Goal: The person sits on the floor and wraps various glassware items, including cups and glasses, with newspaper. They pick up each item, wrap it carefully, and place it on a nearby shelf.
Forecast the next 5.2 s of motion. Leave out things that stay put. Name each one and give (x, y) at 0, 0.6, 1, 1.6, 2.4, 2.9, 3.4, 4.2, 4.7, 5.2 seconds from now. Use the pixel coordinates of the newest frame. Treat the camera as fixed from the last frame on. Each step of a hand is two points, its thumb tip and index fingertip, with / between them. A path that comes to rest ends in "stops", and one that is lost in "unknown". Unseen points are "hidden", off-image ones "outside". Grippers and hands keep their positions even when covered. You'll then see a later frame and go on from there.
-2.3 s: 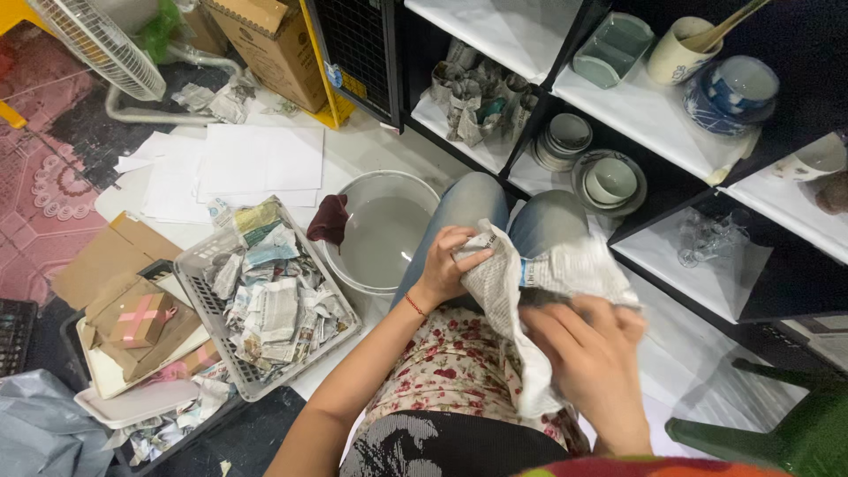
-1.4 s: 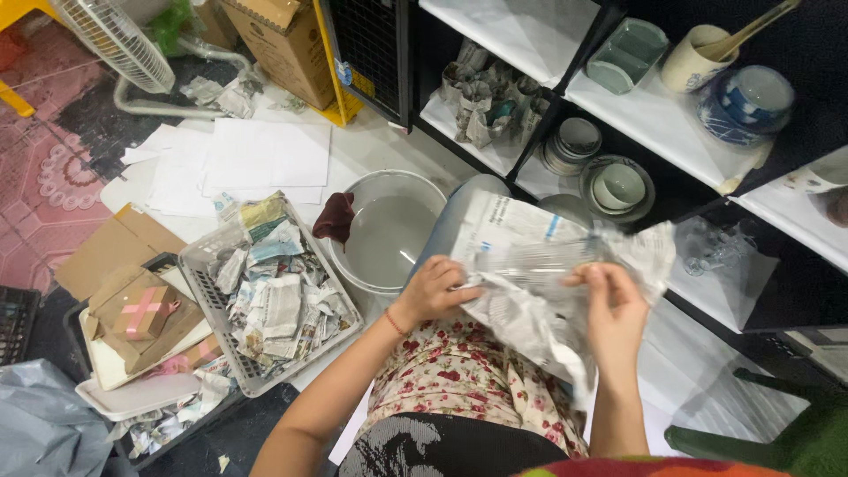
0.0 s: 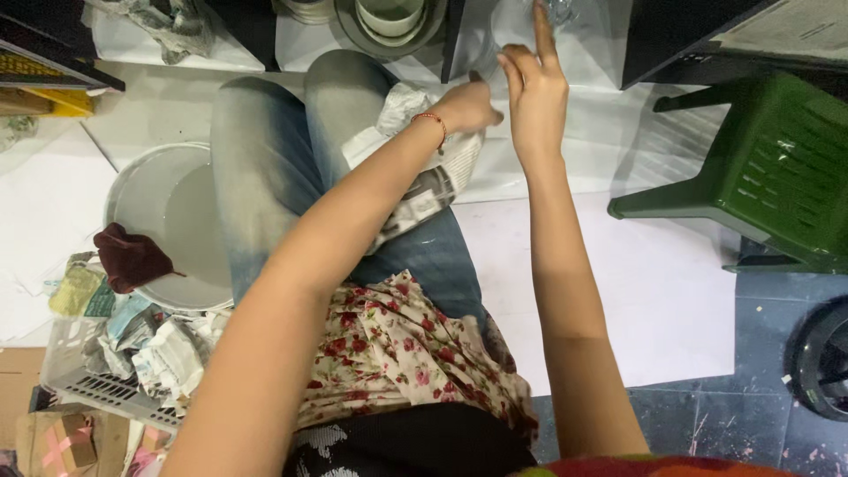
newspaper sheet with long blue headline: (417, 166) (446, 137) (423, 187) (163, 181) (279, 211) (301, 209) (349, 195) (318, 188) (318, 184) (359, 158)
clear ribbed drinking glass: (517, 27) outside outside hidden hidden hidden hidden hidden hidden hidden
left hand: (496, 121)/(474, 92) (504, 61)/(488, 4) (522, 102)/(529, 75) (333, 252)/(313, 182) (320, 306)/(321, 288) (302, 326)/(293, 269) (279, 230)/(286, 223) (240, 222)/(217, 205) (383, 222)/(371, 165) (433, 247)/(429, 235)
right hand: (504, 55)/(509, 56) outside (498, 137)/(536, 72) (319, 210)/(308, 135) (357, 286)/(326, 249) (385, 277)/(354, 229) (441, 258)/(410, 212) (415, 196)/(411, 169) (426, 209)/(409, 186) (381, 204)/(373, 173)

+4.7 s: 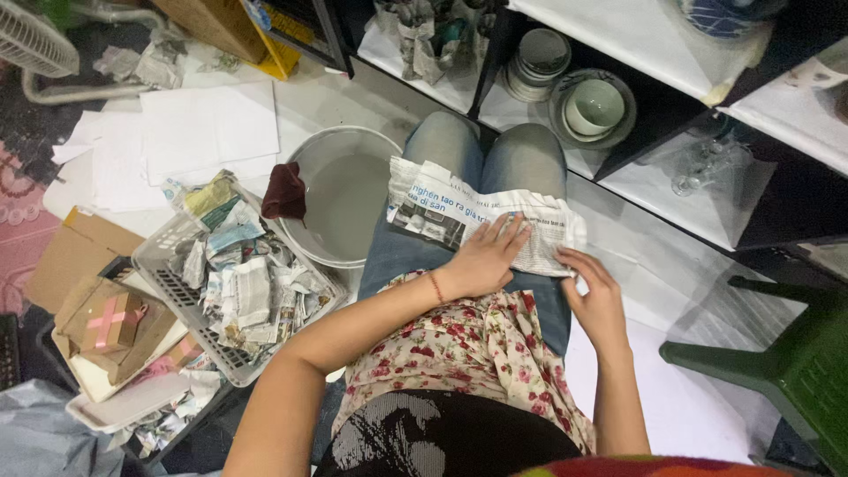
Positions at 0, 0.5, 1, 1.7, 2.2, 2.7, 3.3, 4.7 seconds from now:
newspaper sheet with long blue headline: (480, 219) (526, 216) (516, 207) (527, 214) (530, 224) (529, 230) (425, 242) (247, 300)
left hand: (509, 272)/(528, 225) (546, 312)/(541, 302) (519, 303)/(541, 258) (493, 234)/(489, 197) (509, 272)/(506, 237) (515, 220)/(492, 201) (389, 210)/(392, 209) (241, 266)/(233, 251)
right hand: (562, 278)/(559, 254) (539, 256)/(547, 231) (535, 256)/(546, 201) (568, 242)/(577, 238) (540, 258)/(543, 245) (555, 213)/(570, 224) (400, 211)/(406, 215) (274, 259)/(265, 248)

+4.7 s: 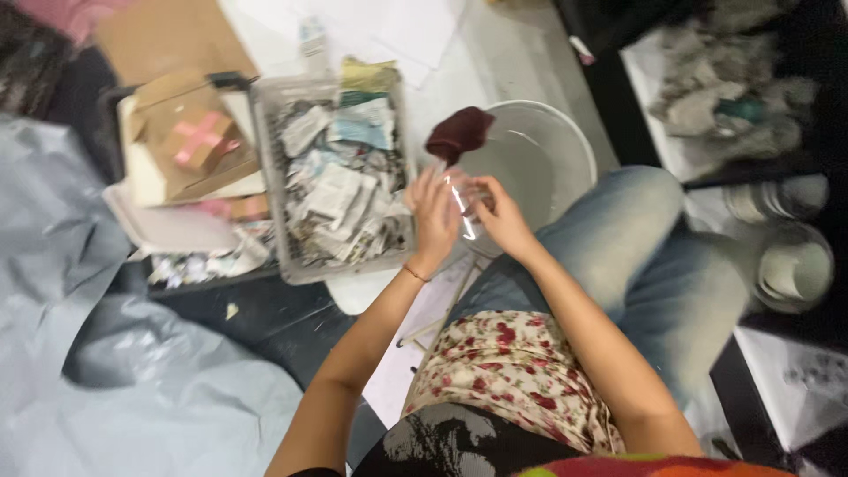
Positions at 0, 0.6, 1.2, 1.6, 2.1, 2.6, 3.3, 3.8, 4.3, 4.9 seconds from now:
teal plastic mug: (739, 111) (802, 95) (843, 122) outside outside outside outside outside outside (483, 272)
crumpled newspaper wrapper: (702, 111) (756, 90) (780, 122) (822, 256) outside outside (824, 401) (763, 362) (668, 302) (393, 212)
left hand: (456, 195)/(461, 176) (695, 162)/(720, 125) (705, 168)/(733, 107) (711, 265)/(751, 224) (775, 338)/(811, 286) (776, 364)/(831, 333) (756, 388)/(826, 353) (715, 337)/(741, 331) (663, 307)/(665, 274) (380, 226)/(360, 206)
right hand: (476, 204)/(473, 185) (721, 134)/(744, 114) (748, 162)/(752, 157) (732, 302)/(767, 281) (772, 403)/(843, 391) (814, 437)/outside (844, 412)/outside outside outside (502, 215)/(500, 214)

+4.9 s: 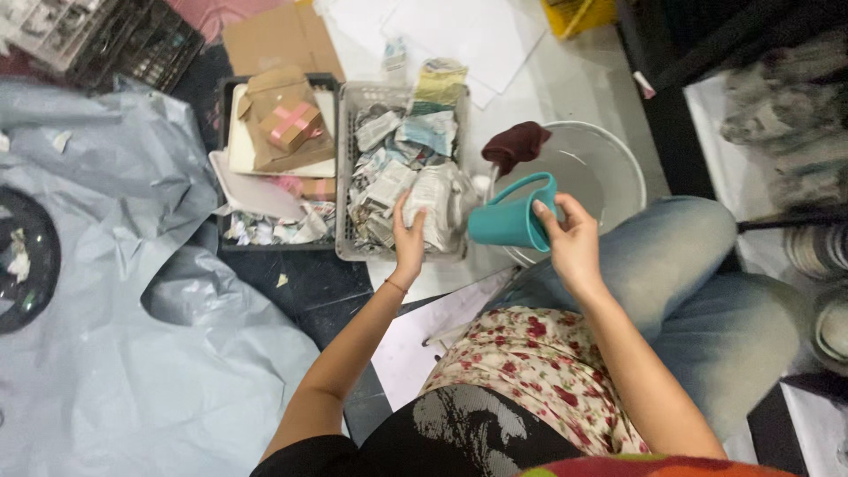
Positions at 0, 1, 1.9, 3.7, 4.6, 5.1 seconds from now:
teal plastic mug: (510, 221) (521, 220) outside hidden hidden hidden
left hand: (423, 212)/(410, 192) (470, 217)/(482, 194) outside (839, 435)/(823, 431) unknown
right hand: (537, 207)/(535, 207) (532, 209)/(543, 207) outside unknown

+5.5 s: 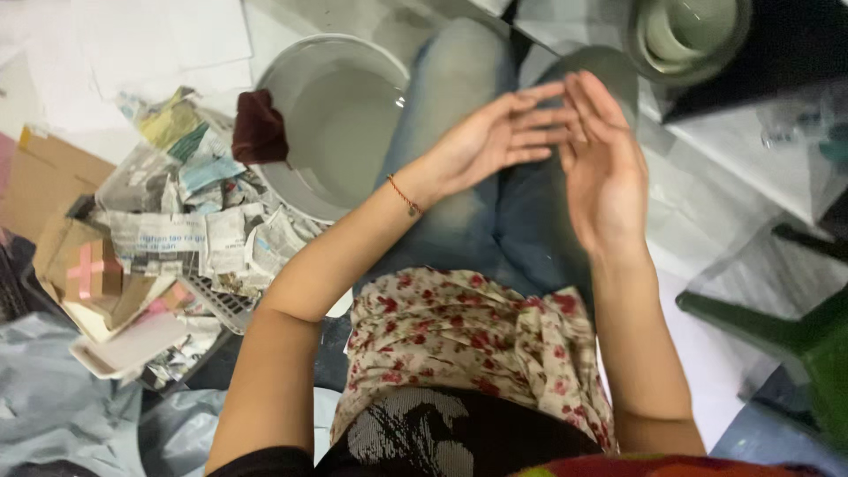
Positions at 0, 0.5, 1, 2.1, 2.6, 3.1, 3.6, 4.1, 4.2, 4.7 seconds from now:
newspaper piece printed '2.000 dong': hidden hidden outside (399, 171) (451, 257) (494, 251) (527, 245) (534, 243) (536, 245) (611, 241)
clear glass with blue pattern: hidden hidden hidden (391, 177) (431, 256) (471, 261) (505, 250) (513, 245) (516, 248) (603, 245)
left hand: (529, 98)/(566, 86) outside outside (338, 149)/(355, 128) (396, 194)/(405, 170) (428, 191)/(445, 177) (455, 191)/(461, 171) (468, 193)/(479, 168) (470, 191)/(483, 169) (550, 175)/(581, 179)
right hand: (599, 125)/(582, 82) outside outside (438, 255)/(440, 255) (499, 324)/(487, 285) (548, 313)/(572, 310) (579, 305)/(570, 299) (552, 281)/(555, 268) (557, 287)/(557, 275) (640, 262)/(652, 261)

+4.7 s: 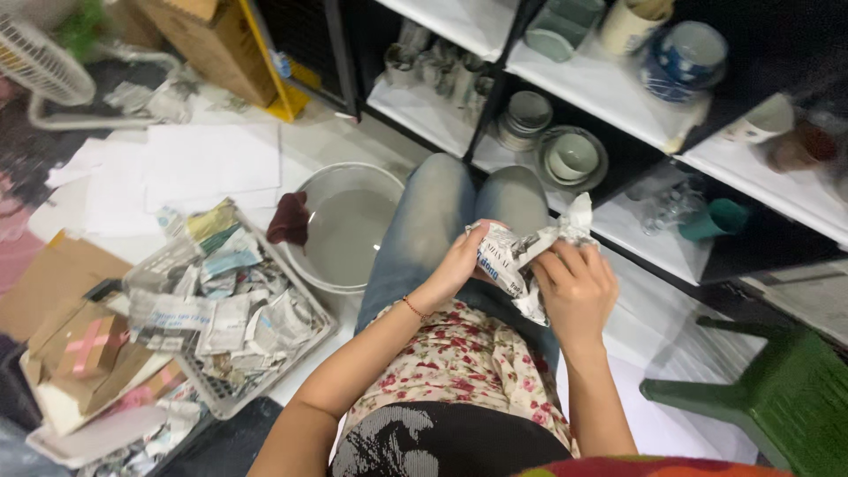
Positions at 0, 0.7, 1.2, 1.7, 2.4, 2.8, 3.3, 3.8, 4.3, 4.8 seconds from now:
newspaper piece printed '2.000 dong': (523, 261) (534, 267) (540, 231) (546, 241) (579, 246) (573, 259) (511, 262) (447, 250) (443, 253) (485, 213)
clear glass with blue pattern: (514, 256) (604, 260) (626, 235) (612, 215) (617, 194) stops
left hand: (483, 227)/(505, 233) (530, 250)/(528, 242) (572, 264)/(594, 229) (580, 264)/(575, 228) (606, 255)/(608, 220) (584, 258)/(597, 209) (492, 279)/(485, 263) (417, 273)/(402, 276) (414, 265)/(391, 219) (441, 263)/(420, 233)
right hand: (536, 261)/(541, 256) (639, 265)/(636, 273) (639, 247)/(642, 251) (618, 224)/(629, 233) (628, 226)/(629, 224) (573, 306)/(585, 283) (540, 301)/(549, 285) (497, 255)/(514, 251) (450, 294)/(446, 256) (503, 246)/(497, 239)

